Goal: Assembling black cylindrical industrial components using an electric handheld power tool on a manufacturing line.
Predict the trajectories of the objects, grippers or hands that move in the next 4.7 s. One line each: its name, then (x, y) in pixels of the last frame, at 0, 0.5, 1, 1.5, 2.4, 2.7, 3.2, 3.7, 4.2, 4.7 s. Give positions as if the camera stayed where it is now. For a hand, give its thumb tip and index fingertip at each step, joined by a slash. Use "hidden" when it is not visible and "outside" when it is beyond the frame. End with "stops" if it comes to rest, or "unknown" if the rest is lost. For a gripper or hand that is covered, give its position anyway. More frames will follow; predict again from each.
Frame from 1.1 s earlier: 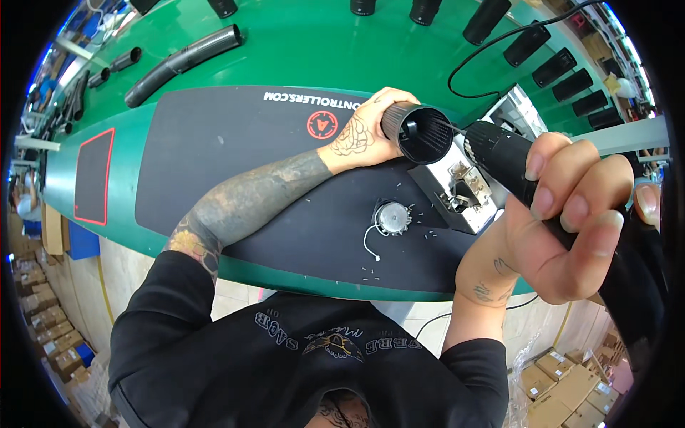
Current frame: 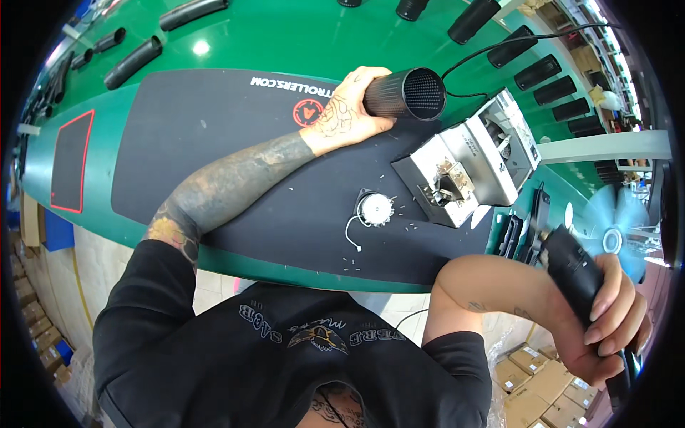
black perforated cylindrical housing: (406, 94) (408, 113) (412, 128) (415, 108) (448, 103) (452, 106) (436, 115) (437, 121) (435, 120) (436, 127)
black electric screwdriver: (591, 305) (578, 273) (581, 259) (603, 243) (635, 285) (639, 281) (617, 248) (615, 173) (610, 169) (612, 211)
left hand: (388, 117)/(392, 78) (391, 131)/(402, 90) (390, 144)/(411, 107) (429, 135)/(445, 92) (465, 146)/(466, 132) (469, 150)/(470, 135) (441, 147)/(470, 94) (438, 149)/(464, 99) (437, 147)/(459, 102) (430, 146)/(452, 103)
right hand: (609, 373)/(627, 354) (615, 322)/(647, 271) (615, 334)/(623, 312) (637, 298)/(643, 278) unknown

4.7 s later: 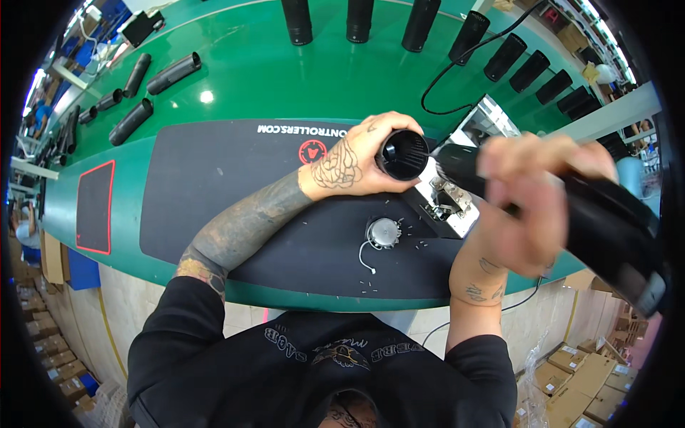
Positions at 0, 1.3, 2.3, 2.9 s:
black perforated cylindrical housing: (402, 155) (381, 154) (382, 137) (373, 160)
black electric screwdriver: (557, 209) (487, 256) (525, 310) (537, 311)
left hand: (402, 173)/(411, 130) (368, 165)/(375, 134) (367, 159)/(366, 122) (368, 159)/(368, 130)
right hand: (545, 200)/(580, 162) (508, 274)/(538, 252) (545, 370)/(585, 338) (568, 378)/(595, 349)

